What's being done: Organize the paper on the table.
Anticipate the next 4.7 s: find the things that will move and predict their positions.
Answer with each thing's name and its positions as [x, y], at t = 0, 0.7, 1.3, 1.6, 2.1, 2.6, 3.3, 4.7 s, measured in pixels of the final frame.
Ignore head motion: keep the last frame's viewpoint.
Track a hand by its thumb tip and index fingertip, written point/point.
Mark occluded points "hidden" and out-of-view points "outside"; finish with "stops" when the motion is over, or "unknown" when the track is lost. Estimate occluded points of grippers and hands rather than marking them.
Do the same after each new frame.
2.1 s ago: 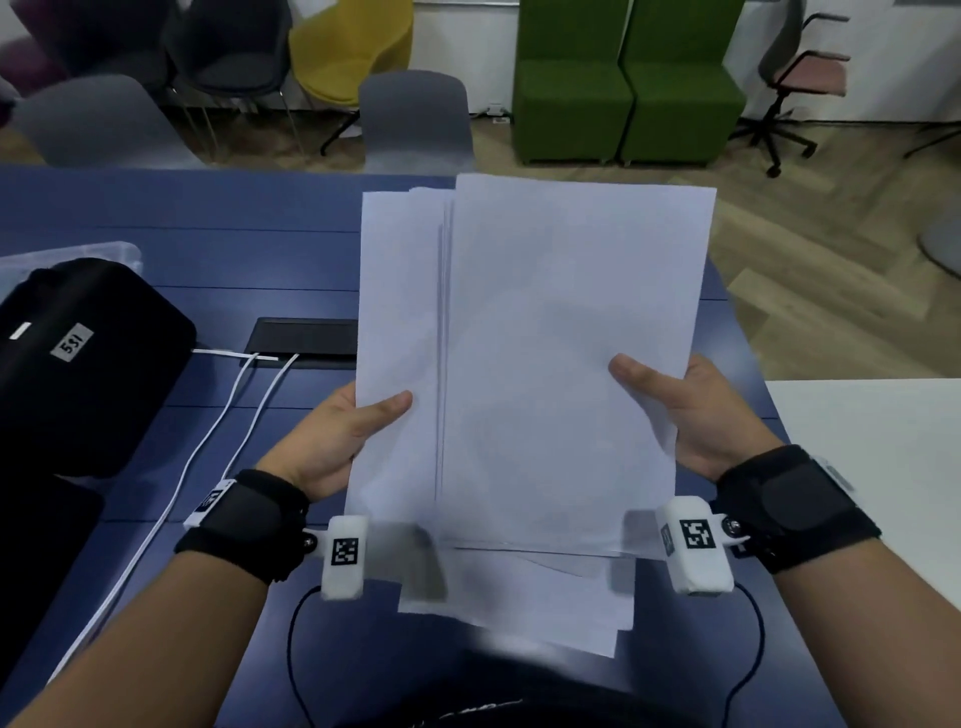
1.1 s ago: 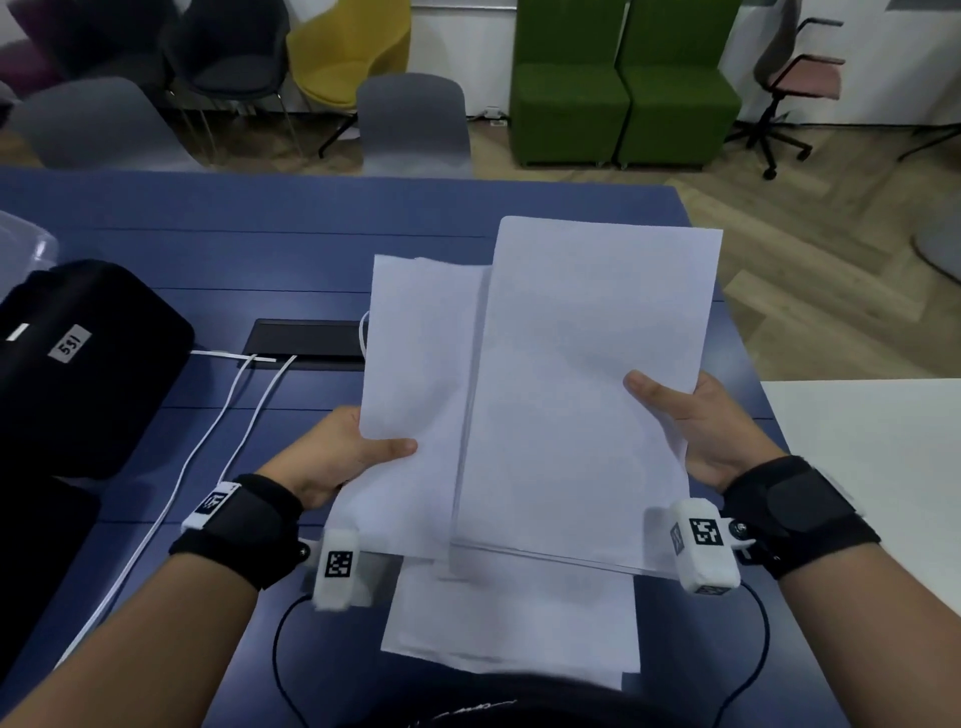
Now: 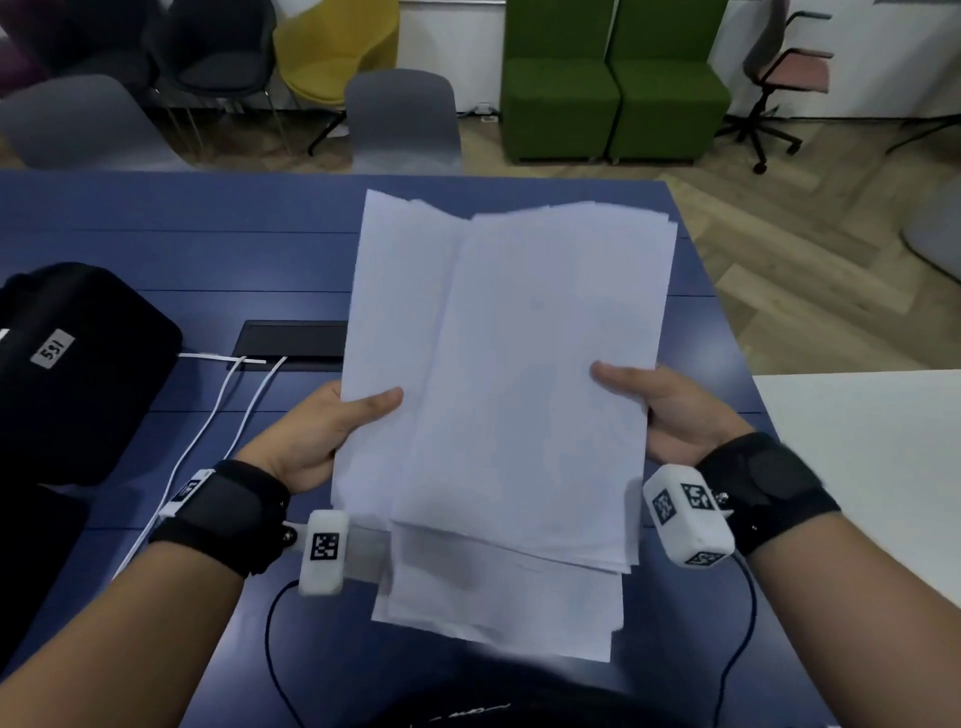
stack of white paper sheets: [503, 405] [509, 388] [502, 450] [505, 376] [510, 447] [505, 385] [501, 392] [492, 425]
left hand: [394, 393]/[417, 385] [428, 366]/[457, 384] [433, 421]/[438, 395] [444, 413]/[449, 373] [440, 423]/[445, 396] [451, 414]/[443, 376] [447, 436]/[438, 403] [449, 425]/[433, 392]
right hand: [599, 368]/[565, 356] [599, 367]/[572, 365] [565, 414]/[549, 394] [577, 379]/[560, 356] [575, 416]/[556, 394] [567, 400]/[559, 375] [562, 436]/[565, 417] [545, 444]/[551, 414]

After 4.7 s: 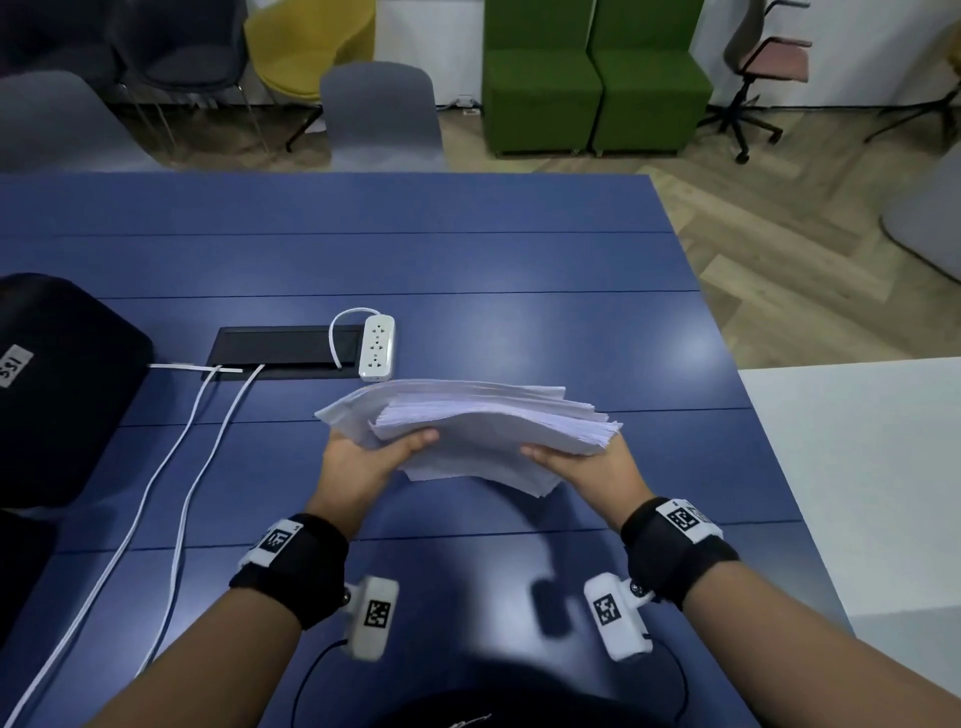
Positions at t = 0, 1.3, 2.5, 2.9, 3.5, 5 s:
stack of white paper sheets: [475, 435] [490, 447] [475, 423] [530, 442] [496, 443] [505, 464]
left hand: [430, 437]/[413, 403] [398, 367]/[399, 395] [598, 510]/[608, 401] [546, 464]/[575, 345] [267, 365]/[320, 359] [468, 447]/[476, 404]
right hand: [530, 453]/[535, 421] [539, 469]/[549, 436] [555, 460]/[551, 441] [542, 463]/[551, 435] [548, 464]/[560, 435] [542, 452]/[547, 442]

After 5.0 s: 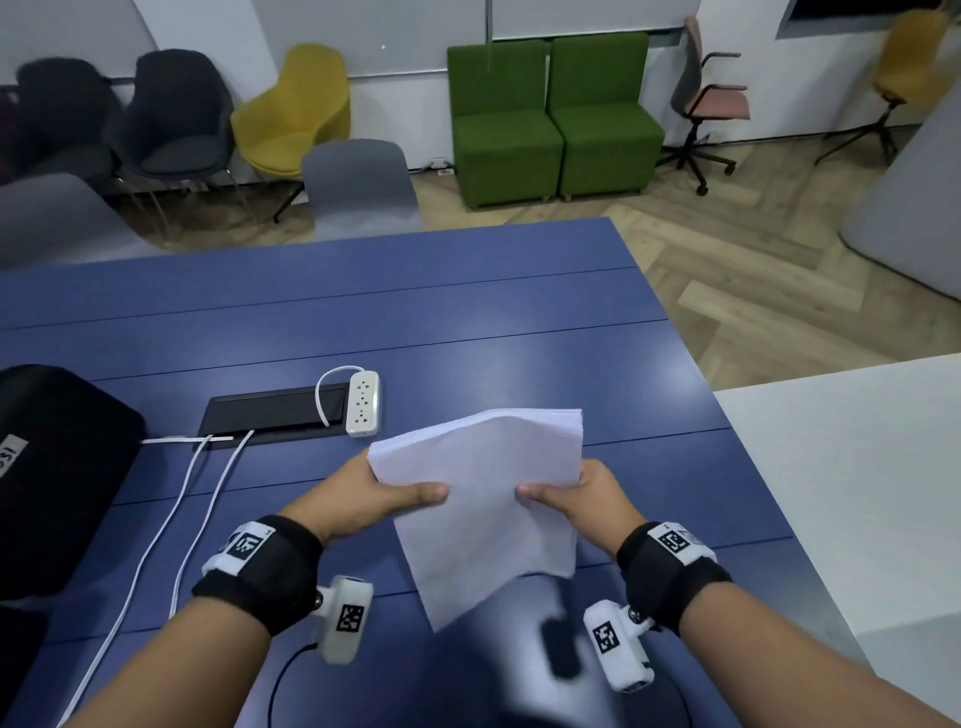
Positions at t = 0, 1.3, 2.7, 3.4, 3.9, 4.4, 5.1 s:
stack of white paper sheets: [483, 507] [422, 488] [482, 507] [469, 491] [463, 520] [469, 534] [452, 524]
left hand: [443, 494]/[451, 451] [354, 480]/[317, 469] [390, 544]/[388, 490] [390, 519]/[381, 514] [388, 509]/[367, 508] [364, 479]/[341, 457] [553, 613]/[542, 507]
right hand: [520, 492]/[525, 481] [532, 504]/[514, 486] [565, 501]/[559, 501] [559, 535]/[551, 507] [555, 549]/[569, 562] [553, 561]/[546, 531] [549, 566]/[547, 535]

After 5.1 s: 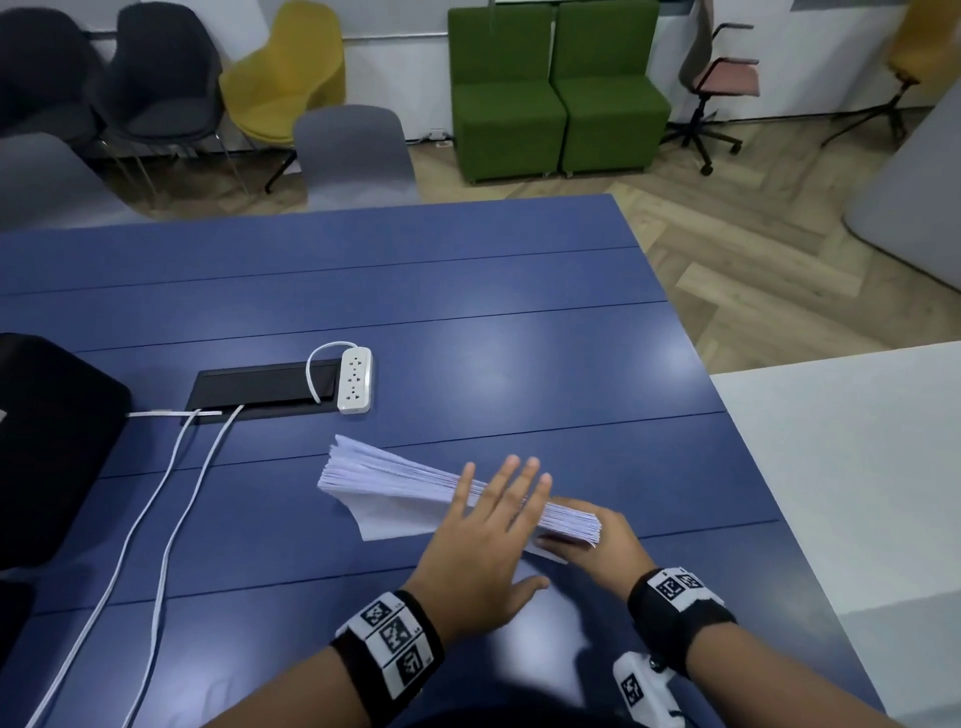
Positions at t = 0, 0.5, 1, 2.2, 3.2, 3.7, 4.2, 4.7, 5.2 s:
stack of white paper sheets: [443, 503] [468, 513] [461, 497] [467, 454] [477, 369] [468, 420] [469, 464] [484, 454] [477, 439]
left hand: [542, 591]/[535, 488] [449, 520]/[461, 455] [432, 501]/[403, 497] [410, 433]/[418, 404] [422, 453]/[429, 437] [433, 452]/[427, 439] [396, 393]/[390, 393] [510, 470]/[466, 380] [540, 482]/[530, 410]
right hand: [540, 545]/[539, 515] [545, 531]/[538, 524] [556, 489]/[566, 485] [523, 463]/[500, 441] [539, 399]/[531, 381] [516, 445]/[515, 454] [504, 482]/[507, 461] [501, 474]/[506, 452] [500, 472]/[503, 441]

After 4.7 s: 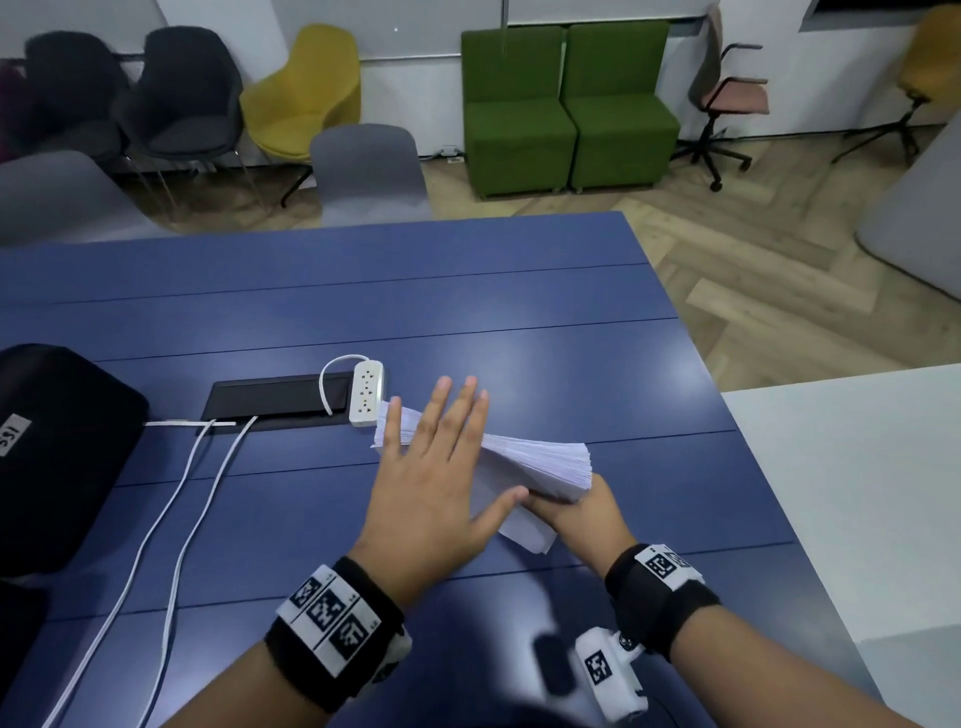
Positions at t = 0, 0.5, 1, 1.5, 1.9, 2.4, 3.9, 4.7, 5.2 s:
stack of white paper sheets: [495, 473] [489, 458] [484, 494] [483, 448] [480, 473] [477, 477] [450, 453] [467, 498] [471, 497]
left hand: [522, 490]/[479, 399] [552, 503]/[541, 430] [423, 471]/[425, 457] [432, 477]/[435, 427] [457, 493]/[442, 485] [446, 493]/[434, 485] [405, 456]/[401, 424] [366, 506]/[375, 467] [397, 512]/[381, 489]
right hand: [512, 493]/[517, 471] [512, 491]/[514, 460] [539, 502]/[517, 471] [548, 443]/[537, 428] [528, 485]/[528, 482] [525, 494]/[527, 498] [593, 458]/[574, 469] [577, 487]/[555, 461] [553, 529]/[544, 509]

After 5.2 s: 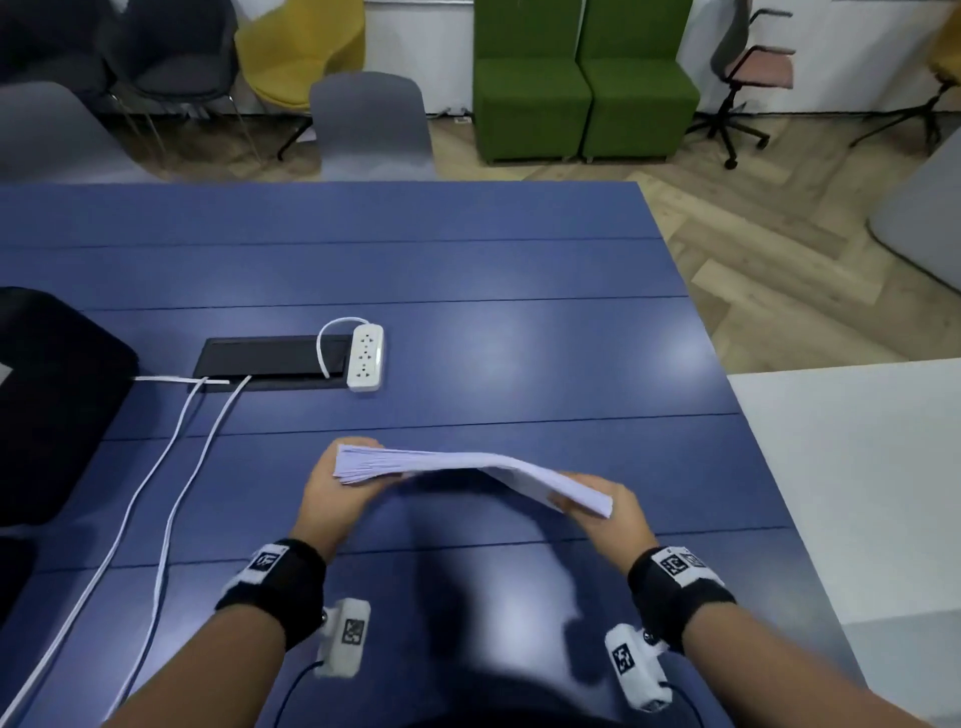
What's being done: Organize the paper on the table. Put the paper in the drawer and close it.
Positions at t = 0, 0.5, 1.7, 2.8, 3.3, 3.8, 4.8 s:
stack of white paper sheets: [473, 467] [470, 465] [575, 416] outside outside outside [915, 667]
left hand: [396, 479]/[380, 455] [392, 483]/[379, 457] [489, 457]/[504, 439] [898, 625]/[906, 619] outside [934, 716]/[938, 710] [829, 618]/[807, 614]
right hand: [555, 503]/[547, 482] [549, 498]/[551, 491] [636, 440]/[626, 412] outside outside outside outside

